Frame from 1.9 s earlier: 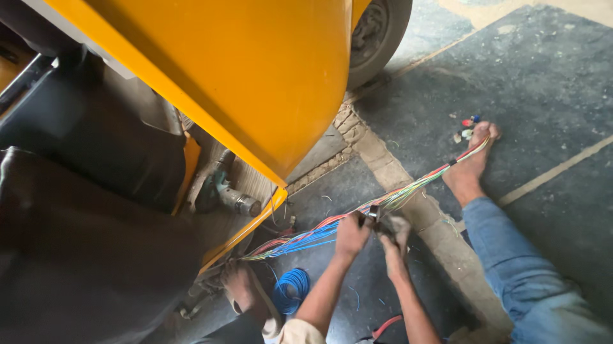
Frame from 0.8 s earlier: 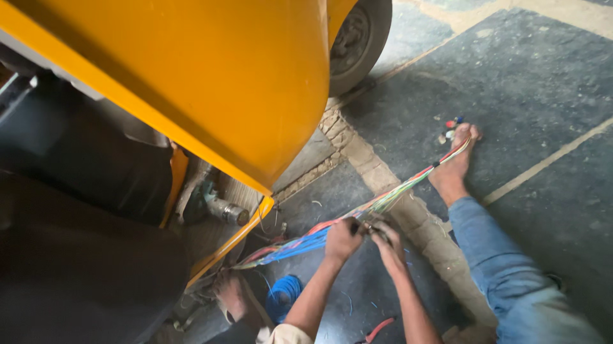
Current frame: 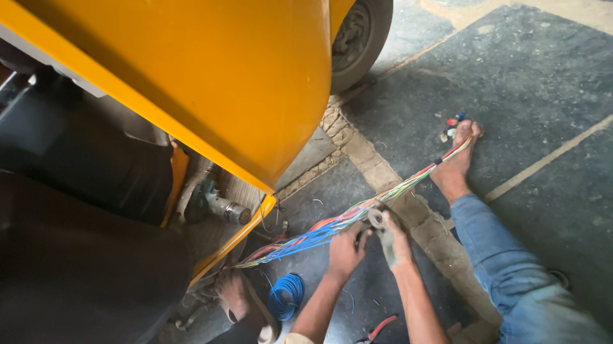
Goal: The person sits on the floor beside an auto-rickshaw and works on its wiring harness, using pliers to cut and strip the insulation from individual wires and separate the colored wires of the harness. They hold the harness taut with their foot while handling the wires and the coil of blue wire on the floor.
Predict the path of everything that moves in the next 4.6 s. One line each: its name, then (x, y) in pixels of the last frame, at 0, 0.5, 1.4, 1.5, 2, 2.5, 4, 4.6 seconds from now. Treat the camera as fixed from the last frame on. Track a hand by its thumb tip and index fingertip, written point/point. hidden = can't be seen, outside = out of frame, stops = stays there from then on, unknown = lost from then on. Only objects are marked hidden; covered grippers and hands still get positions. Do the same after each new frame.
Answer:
black electrical tape roll: (376, 219) (380, 228) hidden hidden hidden (579, 342) (366, 228) (366, 231)
left hand: (369, 230)/(364, 224) (370, 227)/(365, 219) (373, 230)/(370, 228) (362, 232)/(361, 228) (357, 236)/(358, 226) (363, 224)/(363, 212) (358, 227)/(353, 225) (356, 225)/(352, 222)
right hand: (465, 125)/(459, 123) (462, 126)/(458, 124) (472, 124)/(465, 120) (471, 125)/(466, 119) (473, 125)/(470, 117) (475, 128)/(470, 118) (469, 125)/(463, 123) (467, 124)/(463, 123)

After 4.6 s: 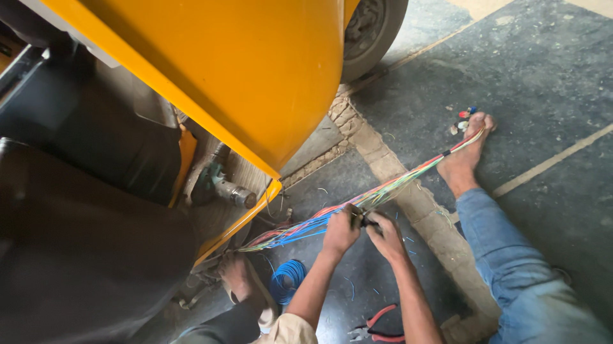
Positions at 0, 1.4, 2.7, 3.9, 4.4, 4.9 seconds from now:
black electrical tape roll: (370, 222) (368, 207) (366, 208) hidden hidden (361, 222)
left hand: (360, 215)/(356, 212) (361, 220)/(354, 220) (366, 216)/(360, 219) (368, 222)/(366, 221) (346, 217)/(342, 213) (341, 221)/(338, 218)
right hand: (479, 118)/(474, 116) (480, 118)/(476, 116) (473, 120)/(471, 114) (484, 117)/(477, 113) (486, 113)/(478, 106) (370, 223)/(361, 216)

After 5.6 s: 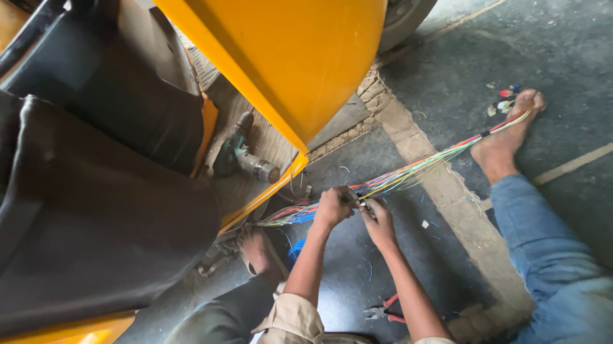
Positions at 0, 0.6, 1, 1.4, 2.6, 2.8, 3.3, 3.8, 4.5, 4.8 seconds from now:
black electrical tape roll: (369, 211) (368, 214) (357, 194) (372, 209) (369, 201) (364, 195) (376, 215) (342, 321) (365, 261) (373, 238)
left hand: (357, 203)/(354, 199) (353, 203)/(351, 203) (354, 203)/(348, 207) (355, 207)/(349, 202) (362, 210)/(357, 208) (363, 207)/(359, 207) (363, 211)/(364, 204) (366, 207)/(366, 206) (361, 201)/(358, 192) (363, 199)/(362, 197)
right hand: (361, 208)/(360, 203) (364, 217)/(367, 218) (363, 215)/(371, 195) (372, 208)/(366, 195) (523, 102)/(514, 100) (527, 96)/(522, 92) (526, 99)/(522, 93) (534, 97)/(524, 91) (534, 100)/(529, 90) (535, 93)/(529, 87)

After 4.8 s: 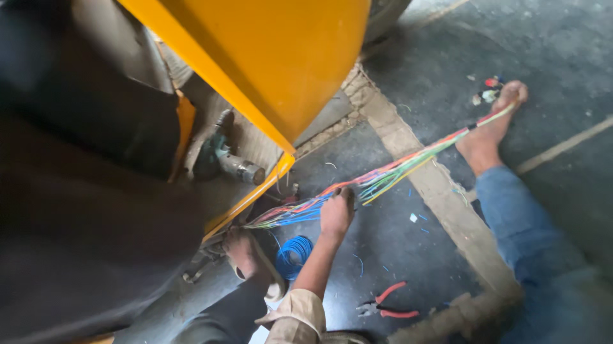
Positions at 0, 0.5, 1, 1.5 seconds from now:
black electrical tape roll: (362, 233) (374, 197) (358, 202) (357, 207)
right hand: (516, 84)/(510, 78) (387, 197)/(375, 188) (357, 201)/(354, 195) (355, 210)/(353, 204)

